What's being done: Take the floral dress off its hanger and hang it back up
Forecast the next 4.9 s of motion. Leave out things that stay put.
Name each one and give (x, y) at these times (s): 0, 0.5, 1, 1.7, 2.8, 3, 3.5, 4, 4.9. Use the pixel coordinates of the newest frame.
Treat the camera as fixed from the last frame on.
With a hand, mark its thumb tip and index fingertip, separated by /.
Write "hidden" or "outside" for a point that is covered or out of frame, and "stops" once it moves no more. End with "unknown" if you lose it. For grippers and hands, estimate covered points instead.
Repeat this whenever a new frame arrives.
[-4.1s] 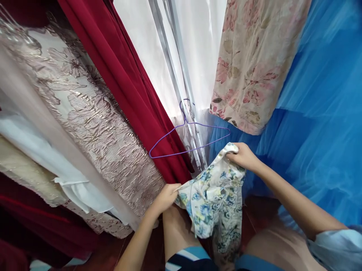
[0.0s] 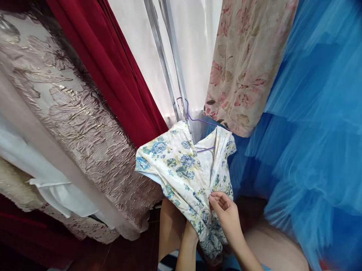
white dress with blue floral print: (191, 181) (194, 179) (197, 173) (198, 171) (197, 174) (196, 173) (195, 170) (200, 172) (195, 162)
right hand: (210, 198)/(211, 196) (213, 198)/(214, 202) (209, 202)/(213, 204) (209, 203)/(211, 203) (195, 163)/(195, 166) (191, 148)/(193, 154) (196, 129)/(199, 127) (192, 143)/(198, 148) (207, 162)/(209, 166)

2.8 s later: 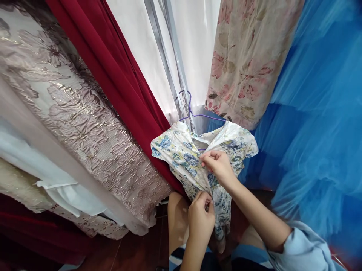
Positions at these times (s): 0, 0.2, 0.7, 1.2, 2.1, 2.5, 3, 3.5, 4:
white dress with blue floral print: (203, 169) (202, 168) (201, 165) (207, 167) (199, 157) (218, 166) (225, 189) (220, 193) (197, 172)
left hand: (208, 203)/(211, 206) (207, 202)/(212, 204) (210, 210)/(218, 201) (195, 141)/(196, 131) (143, 132)/(147, 140) (187, 154)/(188, 161) (221, 161)/(223, 165) (185, 184)/(186, 186) (152, 148)/(159, 146)
right hand: (200, 158)/(201, 161) (196, 143)/(198, 149) (200, 124)/(203, 121) (197, 138)/(203, 143) (212, 157)/(214, 160) (221, 176)/(224, 179) (216, 175)/(217, 175) (230, 143)/(226, 143) (213, 142)/(214, 145)

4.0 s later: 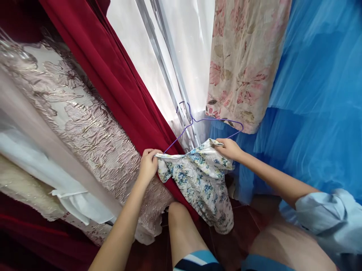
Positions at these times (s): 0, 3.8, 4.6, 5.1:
white dress with blue floral print: (201, 177) (190, 191) (200, 176) (201, 173)
left hand: (156, 155)/(162, 153) (183, 197)/(189, 198) (213, 209)/(214, 211) (216, 209)/(217, 211)
right hand: (215, 147)/(216, 150) (216, 204)/(222, 218) (213, 207)/(220, 222) (218, 205)/(221, 211)

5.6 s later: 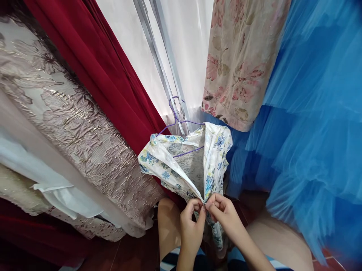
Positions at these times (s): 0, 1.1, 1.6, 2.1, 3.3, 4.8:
right hand: (206, 204)/(210, 210) (208, 196)/(211, 207) (207, 193)/(212, 205) (206, 190)/(205, 196) (206, 187)/(207, 194) (195, 169)/(195, 173)

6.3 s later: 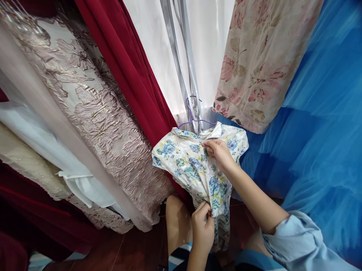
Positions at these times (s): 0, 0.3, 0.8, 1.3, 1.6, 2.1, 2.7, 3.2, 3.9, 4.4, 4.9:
white dress with blue floral print: (203, 172) (203, 172) (201, 172) (202, 173) (204, 171) (208, 166) (205, 163) (204, 167) (202, 169) (197, 168) (207, 179)
left hand: (209, 214)/(209, 220) (212, 214)/(212, 221) (210, 215)/(208, 223) (212, 216)/(210, 224) (212, 207)/(213, 205) (199, 134)/(201, 134) (178, 122)/(180, 124) (190, 131)/(191, 133) (180, 127)/(181, 129) (145, 146)/(144, 147) unknown
right hand: (205, 143)/(204, 147) (205, 139)/(204, 143) (202, 134)/(202, 138) (201, 128)/(201, 130) (204, 135)/(202, 138) (206, 137)/(208, 141) (206, 148)/(210, 152) (194, 136)/(195, 142) (196, 147)/(200, 153) (198, 175)/(201, 178) (218, 189)/(220, 192)

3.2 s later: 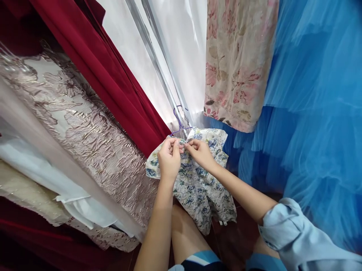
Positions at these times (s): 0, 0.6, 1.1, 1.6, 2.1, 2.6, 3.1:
white dress with blue floral print: (197, 175) (195, 177) (193, 175) (205, 184) (207, 212) (221, 208) (226, 201)
left hand: (178, 141)/(180, 142) (169, 138)/(170, 140) (140, 160)/(139, 161) unknown
right hand: (184, 145)/(187, 150) (188, 155)/(193, 160) (195, 181)/(198, 184) (218, 193)/(220, 196) (199, 203)/(195, 195) (214, 174)/(212, 179) (232, 161)/(229, 165)

